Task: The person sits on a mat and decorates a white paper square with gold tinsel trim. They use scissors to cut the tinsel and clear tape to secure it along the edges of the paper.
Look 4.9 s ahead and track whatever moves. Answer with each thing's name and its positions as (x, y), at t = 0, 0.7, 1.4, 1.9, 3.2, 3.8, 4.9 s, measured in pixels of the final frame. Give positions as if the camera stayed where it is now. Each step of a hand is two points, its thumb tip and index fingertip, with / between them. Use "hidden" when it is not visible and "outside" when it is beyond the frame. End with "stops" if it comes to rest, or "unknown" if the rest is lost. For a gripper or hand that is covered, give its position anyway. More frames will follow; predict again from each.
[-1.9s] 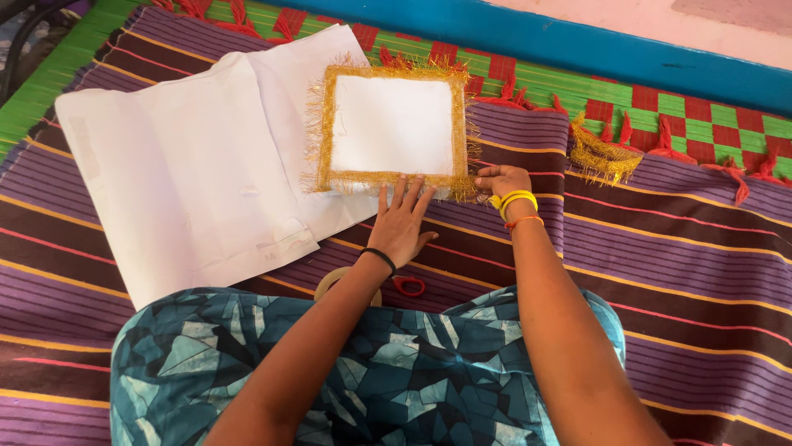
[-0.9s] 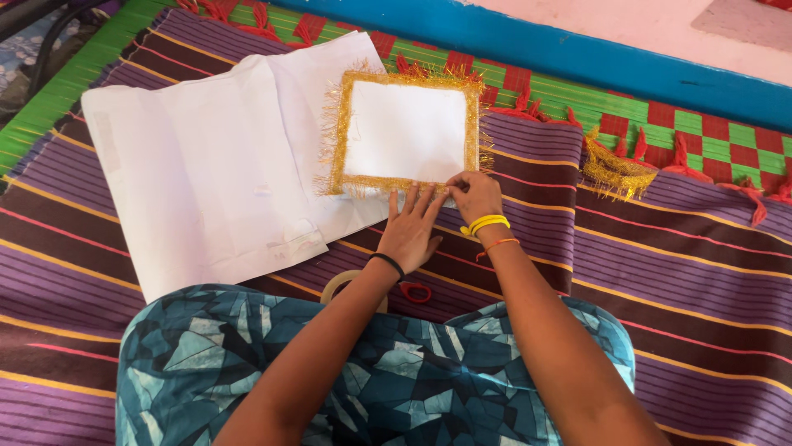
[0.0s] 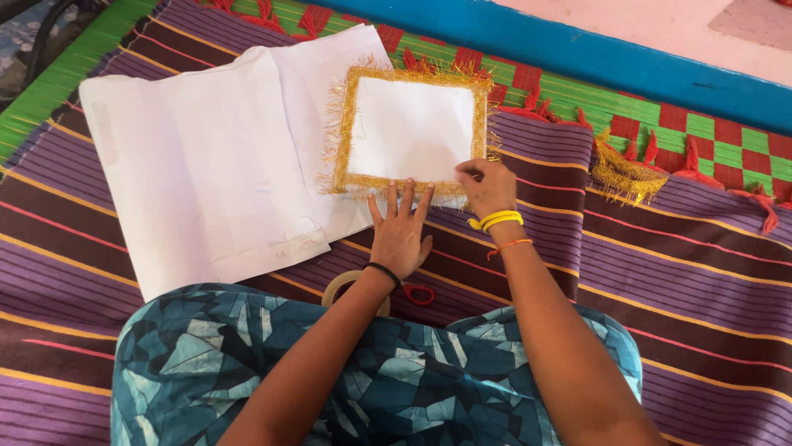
right hand: (460, 174)/(460, 170) (436, 183)/(426, 175) (437, 186)/(434, 184) (441, 191)/(441, 189) (401, 173)/(400, 169) stops

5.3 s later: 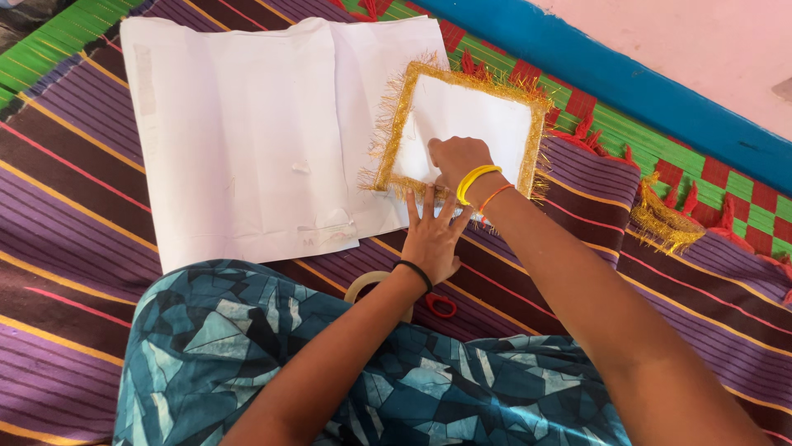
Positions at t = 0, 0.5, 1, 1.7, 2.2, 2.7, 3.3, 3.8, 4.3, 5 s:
roll of clear tape: (376, 296) (376, 296) (376, 296) (376, 296) (376, 296) (376, 296) (393, 286) (393, 259) (400, 243) (405, 259)
left hand: (455, 263)/(469, 205) (456, 268)/(468, 206) (455, 270)/(469, 205) (454, 267)/(467, 206) (455, 261)/(470, 200) (453, 251)/(479, 196) (386, 265)/(389, 253) (391, 223)/(392, 209) (392, 207)/(389, 189) (400, 223)/(398, 202)
right hand: (440, 181)/(442, 162) (437, 183)/(452, 175) (429, 180)/(450, 178) (441, 183)/(457, 169) (466, 179)/(471, 183) (463, 237)/(466, 236) (439, 268)/(436, 265) (464, 225)/(455, 221) (444, 244)/(442, 225) (436, 246)/(437, 235)

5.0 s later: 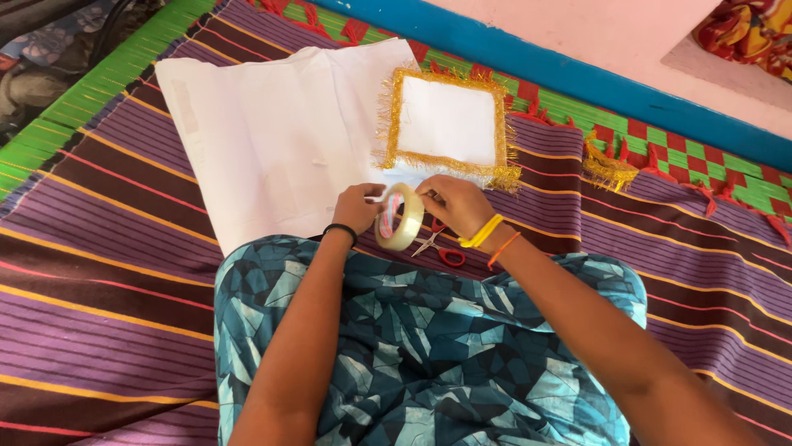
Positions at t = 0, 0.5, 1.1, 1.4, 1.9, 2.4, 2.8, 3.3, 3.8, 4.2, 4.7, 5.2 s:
roll of clear tape: (400, 217) (401, 231) (396, 234) (396, 235) (394, 233) (401, 234) (386, 230) (388, 233) (389, 238) (391, 244) (388, 252) (385, 255)
red-handled scissors: (439, 245) (439, 245) (439, 245) (439, 245) (434, 242) (447, 249) (443, 223) (441, 221) (438, 215) (435, 217) (432, 222) (430, 228)
left hand: (387, 200)/(383, 184) (415, 217)/(408, 197) (407, 210)/(396, 206) (405, 208)/(397, 206) (398, 206)/(396, 208) (397, 202)/(393, 206) (392, 200)/(387, 199) (389, 197)/(384, 196) (391, 199)/(387, 198) (394, 204)/(391, 206) (393, 213)/(391, 215) (393, 219)/(381, 225)
right hand: (423, 203)/(422, 194) (411, 204)/(415, 199) (399, 199)/(401, 196) (404, 199)/(404, 189) (443, 254)/(435, 225) (451, 258)/(455, 246) (449, 233)/(449, 233) (445, 231)/(440, 217) (447, 223)/(435, 213) (443, 231)/(432, 216) (439, 230)/(432, 223) (435, 236)/(435, 232)

